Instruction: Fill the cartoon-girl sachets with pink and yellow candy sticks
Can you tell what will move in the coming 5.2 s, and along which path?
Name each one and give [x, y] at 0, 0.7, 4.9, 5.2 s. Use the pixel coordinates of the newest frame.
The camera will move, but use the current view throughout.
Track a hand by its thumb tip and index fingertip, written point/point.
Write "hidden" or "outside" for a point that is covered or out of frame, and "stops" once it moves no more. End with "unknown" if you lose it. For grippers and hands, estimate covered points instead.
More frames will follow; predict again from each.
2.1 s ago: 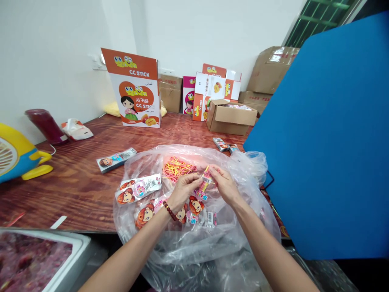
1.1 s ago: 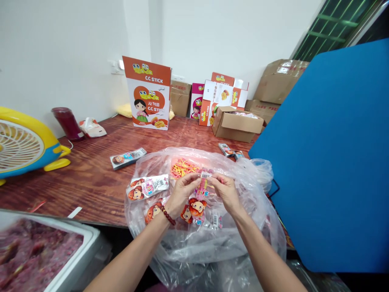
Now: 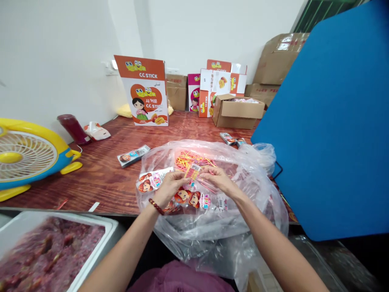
cartoon-girl sachet: [187, 185] [178, 198] [170, 195] [170, 195]
large clear plastic bag: [210, 203] [210, 203] [202, 197] [204, 195]
left hand: [192, 179]/[188, 183] [182, 190]/[184, 183] [211, 228]/[211, 235] [212, 228]/[211, 235]
right hand: [203, 174]/[206, 178] [215, 179]/[214, 180] unknown

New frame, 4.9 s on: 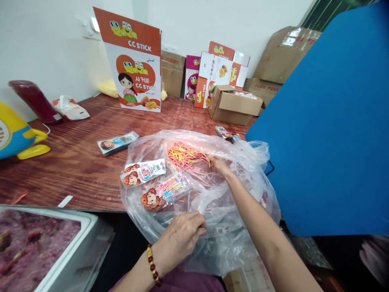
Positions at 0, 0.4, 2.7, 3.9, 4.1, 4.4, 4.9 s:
cartoon-girl sachet: hidden hidden hidden [184, 207] [186, 206] [191, 205] [196, 192]
small bunch of pink and yellow candy sticks: hidden hidden hidden [212, 172] [222, 167] [219, 166] [207, 170]
large clear plastic bag: [201, 199] [200, 198] [209, 198] stops

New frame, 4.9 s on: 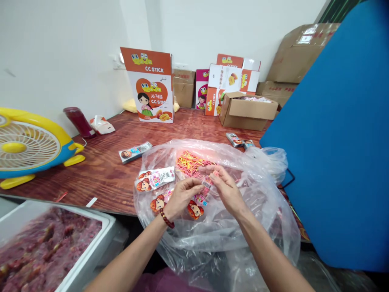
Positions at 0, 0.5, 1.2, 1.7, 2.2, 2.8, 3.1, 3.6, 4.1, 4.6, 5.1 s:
cartoon-girl sachet: [199, 200] [200, 197] [193, 201] [185, 198] [179, 198] [166, 200] [170, 199] [169, 203] [170, 206] [170, 203] [155, 200]
small bunch of pink and yellow candy sticks: [210, 178] [203, 184] [196, 188] [187, 182] [180, 183] [171, 185] [175, 188] [174, 189] [177, 193] [176, 191] [162, 186]
left hand: [206, 186]/[205, 188] [203, 181]/[205, 182] [199, 188]/[198, 190] [193, 189]/[191, 184] [186, 189]/[184, 189] [173, 189]/[173, 190] [177, 191]/[177, 192] [177, 193]/[178, 194] [179, 196]/[180, 197] [177, 196]/[179, 195] [162, 189]/[162, 188]
right hand: [211, 175]/[205, 171] [213, 180]/[215, 182] [199, 183]/[204, 183] [191, 183]/[198, 186] [184, 179]/[191, 181] [187, 172]/[188, 174] [187, 177]/[186, 181] [185, 180]/[183, 184] [186, 179]/[193, 188] [185, 176]/[184, 178] [198, 189]/[200, 192]

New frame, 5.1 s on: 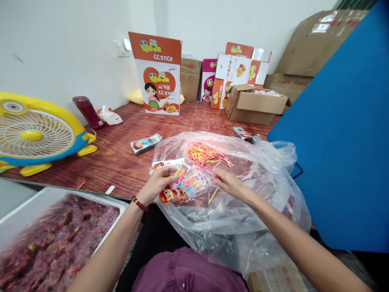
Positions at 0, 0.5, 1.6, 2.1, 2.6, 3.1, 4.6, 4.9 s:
cartoon-girl sachet: [173, 187] [187, 190] [186, 190] [186, 190] [186, 190] [185, 191] hidden hidden
pile of pink and yellow candy sticks: [206, 157] [206, 157] hidden hidden [200, 153] [198, 153] [205, 155] [205, 155]
large clear plastic bag: [230, 197] [230, 197] [230, 197] [217, 188] [215, 178] [215, 181] stops
left hand: [181, 178]/[179, 176] [186, 183]/[189, 178] [191, 154]/[195, 154] [192, 141]/[190, 140] [185, 139]/[185, 142] [192, 189]/[186, 179] [196, 194]/[194, 180] [195, 192]/[193, 180]

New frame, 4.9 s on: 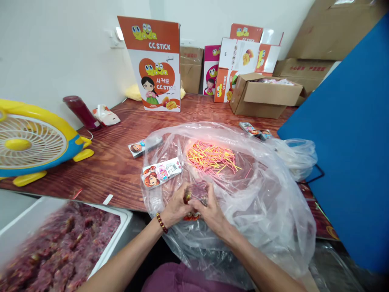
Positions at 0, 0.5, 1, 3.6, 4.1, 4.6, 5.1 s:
stack of filled cartoon-girl sachets: [196, 199] [186, 188] [160, 183] hidden hidden hidden hidden
large clear plastic bag: [226, 200] [226, 200] [226, 200] [231, 195] [225, 189] [213, 188] [219, 196]
left hand: [200, 203]/[198, 188] [192, 188]/[186, 176] [157, 191]/[154, 173] unknown
right hand: [192, 201]/[199, 183] [184, 201]/[190, 174] [168, 193]/[161, 175] [197, 171]/[193, 172] [229, 125]/[227, 120] [219, 136]/[217, 129] [211, 152]/[208, 148]

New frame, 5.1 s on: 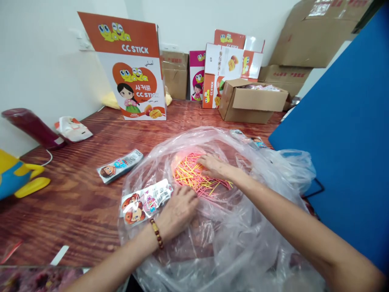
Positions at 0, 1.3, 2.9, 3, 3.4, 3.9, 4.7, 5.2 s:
cartoon-girl sachet: hidden [160, 200] [153, 197] [149, 196] [164, 219] [174, 245] [149, 203] [171, 257]
small bunch of pink and yellow candy sticks: hidden hidden [215, 193] [215, 194] [216, 202] [217, 195] [213, 194] [198, 204]
pile of pink and yellow candy sticks: [196, 174] [195, 176] [203, 182] stops
left hand: [196, 204]/[199, 202] [154, 196]/[154, 193] [148, 186]/[152, 184] [146, 186]/[150, 183] [165, 200]/[163, 194] [185, 218]/[181, 219] [152, 187]/[155, 187] [191, 222]/[184, 228]
right hand: [202, 170]/[198, 166] [206, 165]/[205, 167] [210, 194]/[207, 191] [211, 195]/[209, 192] [209, 202]/[209, 202] [211, 194]/[210, 197] [207, 197]/[207, 201] [195, 210]/[200, 216]

